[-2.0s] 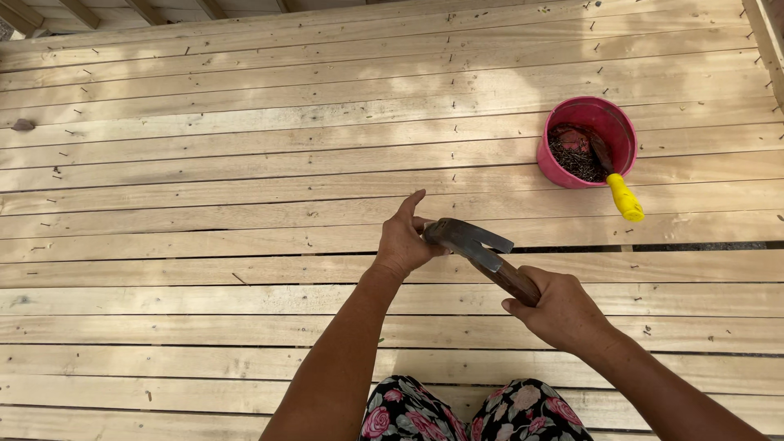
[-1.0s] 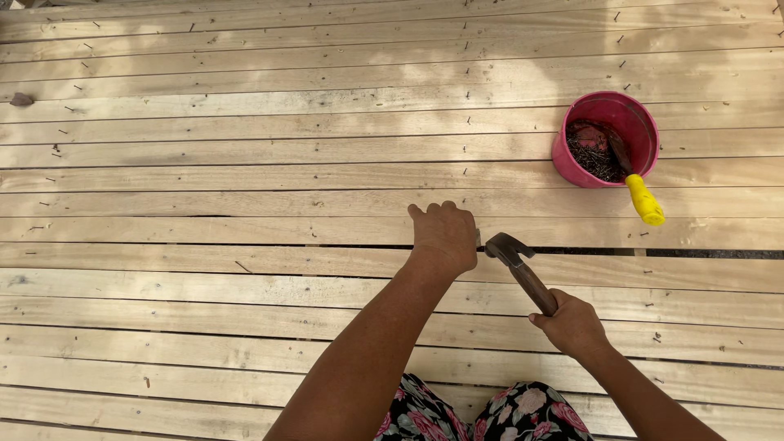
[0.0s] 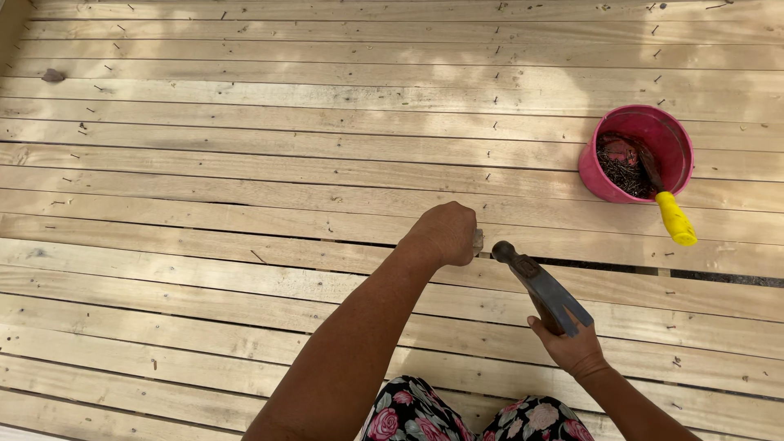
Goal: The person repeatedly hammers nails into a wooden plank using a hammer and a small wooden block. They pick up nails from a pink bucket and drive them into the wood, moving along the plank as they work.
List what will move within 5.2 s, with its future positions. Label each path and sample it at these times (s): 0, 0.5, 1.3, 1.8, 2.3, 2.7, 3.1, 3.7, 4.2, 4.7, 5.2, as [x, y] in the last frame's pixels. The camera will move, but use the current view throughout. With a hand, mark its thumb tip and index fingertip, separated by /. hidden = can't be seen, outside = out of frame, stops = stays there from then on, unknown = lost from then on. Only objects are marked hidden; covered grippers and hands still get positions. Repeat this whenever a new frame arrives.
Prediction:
claw hammer with wooden handle: [543, 292] [524, 298] [518, 281] [524, 294] [526, 286] [528, 286] [532, 288] [527, 284] [527, 282] [521, 273] [527, 169]
wooden wedge block: [477, 241] [477, 236] [476, 236] [476, 238] [467, 239] [487, 264] [546, 244] [459, 202] [447, 202] [461, 197] [454, 185]
left hand: [468, 254]/[458, 247] [473, 245]/[458, 241] [463, 243]/[455, 240] [459, 247]/[453, 242] [452, 247]/[454, 243] [467, 273]/[465, 272] [538, 252]/[517, 255] [445, 206]/[445, 205] [422, 209]/[434, 190] [439, 199]/[454, 174] [463, 193]/[452, 167]
right hand: [527, 321]/[535, 310] [525, 324]/[532, 325] [526, 318]/[537, 319] [546, 334]/[542, 321] [552, 330]/[548, 315] [553, 331]/[551, 313] [548, 323]/[545, 317] [544, 324]/[543, 310] [542, 323]/[545, 308] [534, 314]/[543, 305] [519, 230]/[537, 224]

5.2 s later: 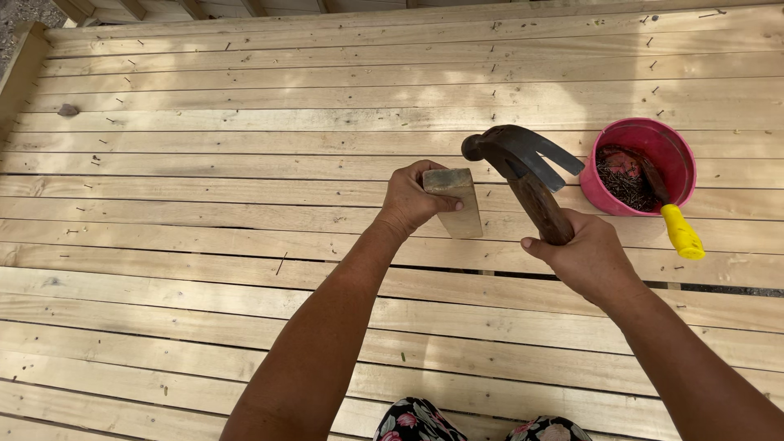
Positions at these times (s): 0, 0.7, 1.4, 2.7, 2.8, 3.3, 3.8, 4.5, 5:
claw hammer with wooden handle: [528, 184] [513, 207] [522, 209] [521, 223] [523, 223] [525, 232] [562, 224] [563, 265] [540, 282]
wooden wedge block: [456, 201] [469, 211] [474, 212] [474, 220] [476, 220] [476, 222] [480, 218] [488, 224] [489, 225]
left hand: [464, 209]/[453, 183] [478, 215]/[467, 182] [481, 226]/[470, 202] [478, 230]/[471, 203] [479, 227]/[473, 197] [476, 237]/[473, 208] [478, 238]/[475, 211] [474, 236]/[483, 221] [471, 236]/[482, 220]
right hand: [522, 245]/[541, 239] [522, 264]/[539, 258] [521, 267]/[542, 265] [525, 277]/[538, 266] [525, 274]/[537, 262] [530, 286]/[540, 267] [534, 271]/[555, 272] [541, 310]/[557, 315] [541, 328]/[551, 327]

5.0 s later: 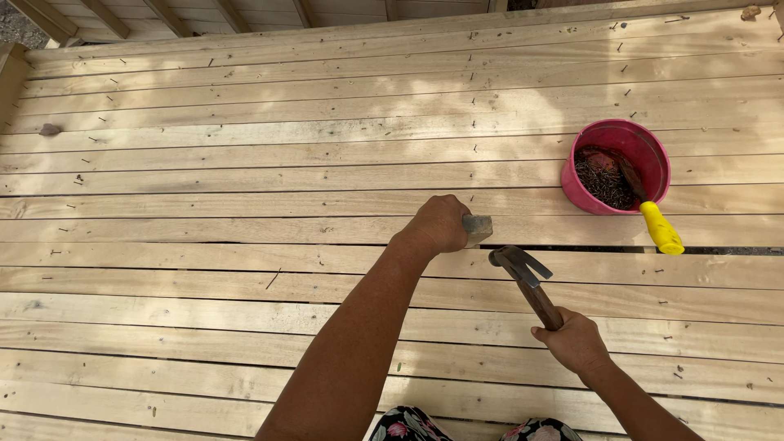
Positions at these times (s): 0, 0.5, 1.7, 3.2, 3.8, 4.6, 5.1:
claw hammer with wooden handle: [529, 284] [532, 299] [491, 261] [533, 246] [520, 255] [522, 266] [537, 305]
wooden wedge block: [475, 229] [473, 225] [463, 224] [432, 225] stops
left hand: [458, 241]/[469, 225] [449, 233]/[467, 217] [445, 237]/[465, 212] [435, 245]/[409, 208] [465, 264]/[477, 249] [458, 277]/[462, 270] [464, 267]/[462, 265]
right hand: [532, 330]/[542, 328] [529, 335]/[539, 332] [484, 259]/[487, 256] [515, 243]/[524, 237] [512, 263]/[517, 254] [502, 287]/[509, 270] [556, 317]/[532, 309]

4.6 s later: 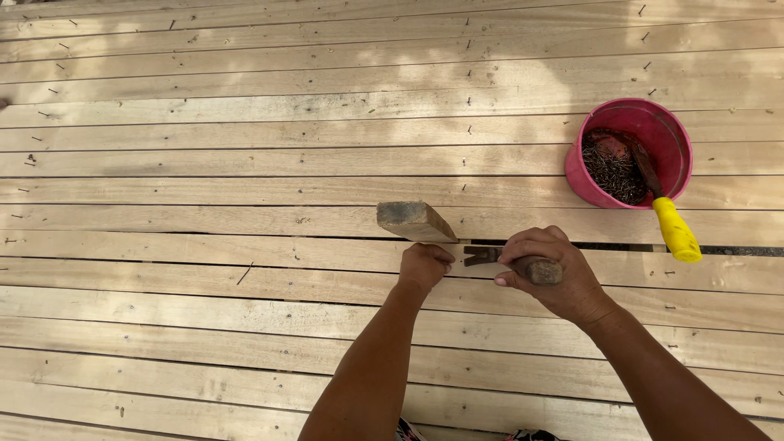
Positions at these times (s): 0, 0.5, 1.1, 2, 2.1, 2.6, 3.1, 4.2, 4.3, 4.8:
claw hammer with wooden handle: [517, 262] [532, 302] [538, 307] [519, 311] [519, 310] [507, 298] [525, 284] [524, 304] [533, 310] [530, 300]
wooden wedge block: [416, 222] [416, 222] [416, 222] [416, 222] [416, 222] [416, 222] [416, 222] [416, 222] [416, 222] [438, 223]
left hand: [450, 266]/[455, 259] [456, 256]/[454, 254] [461, 256]/[460, 254] [468, 258]/[467, 258] [466, 260]/[467, 258] [461, 261]/[464, 257] [446, 288]/[442, 257] [449, 281]/[453, 254] [446, 290]/[454, 281] [447, 194]/[428, 206]
right hand: [494, 285]/[502, 266] [551, 316]/[525, 306] [537, 340]/[531, 329] [505, 333]/[521, 342] [503, 331]/[519, 339] [500, 323]/[510, 326] [507, 313]/[520, 316] [508, 326]/[517, 330] [518, 330]/[527, 335] [513, 317]/[524, 324]

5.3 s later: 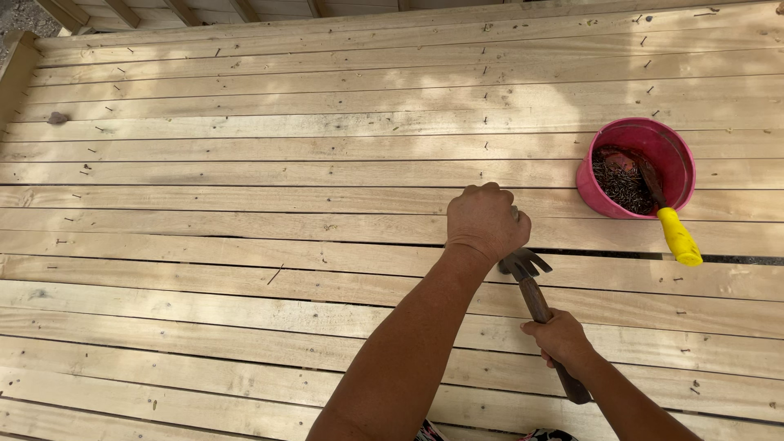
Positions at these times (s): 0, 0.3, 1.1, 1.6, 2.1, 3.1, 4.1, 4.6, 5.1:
claw hammer with wooden handle: [540, 311] [540, 310] [531, 302] [539, 310] [518, 294] [519, 289] [521, 291] [475, 282] [440, 221]
wooden wedge block: [512, 217] [513, 221] [513, 225] [504, 227] [489, 216] [479, 220] [433, 200] [325, 219] [338, 215]
left hand: [517, 215]/[498, 223] [519, 220]/[500, 224] [517, 222]/[499, 232] [490, 246]/[495, 224] [484, 232]/[482, 206] [480, 234]/[474, 215] [410, 221]/[412, 191] [303, 239]/[310, 206] [321, 228]/[329, 198]
right hand: [523, 325]/[534, 334] [527, 327]/[535, 331] [518, 320]/[525, 325] [535, 345]/[545, 343] [521, 338]/[532, 339] [544, 333]/[544, 329] [525, 341]/[538, 335] [467, 315]/[480, 320] [432, 255]/[445, 257]

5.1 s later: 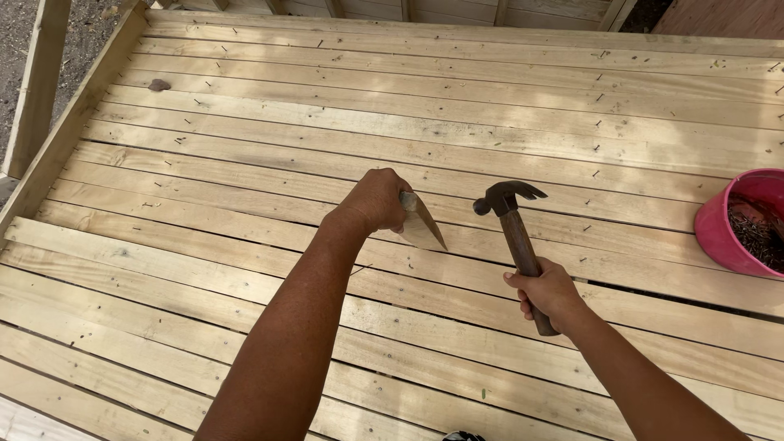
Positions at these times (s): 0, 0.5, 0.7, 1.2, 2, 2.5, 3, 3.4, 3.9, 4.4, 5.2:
claw hammer with wooden handle: [518, 243] [493, 272] [501, 254] [491, 269] [583, 276] [589, 281] [612, 184] [605, 186] [602, 204] [600, 208] [662, 150]
wooden wedge block: [419, 220] [428, 223] [433, 224] [429, 226] [529, 213] [514, 214] [535, 194] [535, 195] [536, 203] stops
left hand: [402, 231]/[413, 202] [412, 231]/[426, 207] [415, 232]/[432, 211] [413, 234]/[426, 216] [510, 226]/[519, 193] [489, 219]/[500, 198] [535, 201]/[519, 132] [537, 202]/[511, 121] [539, 207]/[513, 126] [534, 214]/[510, 136] [530, 215]/[510, 140]
right hand: [505, 276]/[517, 280] [477, 305]/[489, 308] [480, 278]/[492, 282] [475, 299]/[484, 300] [570, 316]/[581, 309] [578, 319]/[590, 314] [589, 247]/[608, 231] [600, 255]/[618, 244] [611, 272]/[621, 260] [606, 278]/[616, 256] [636, 246]/[652, 226]

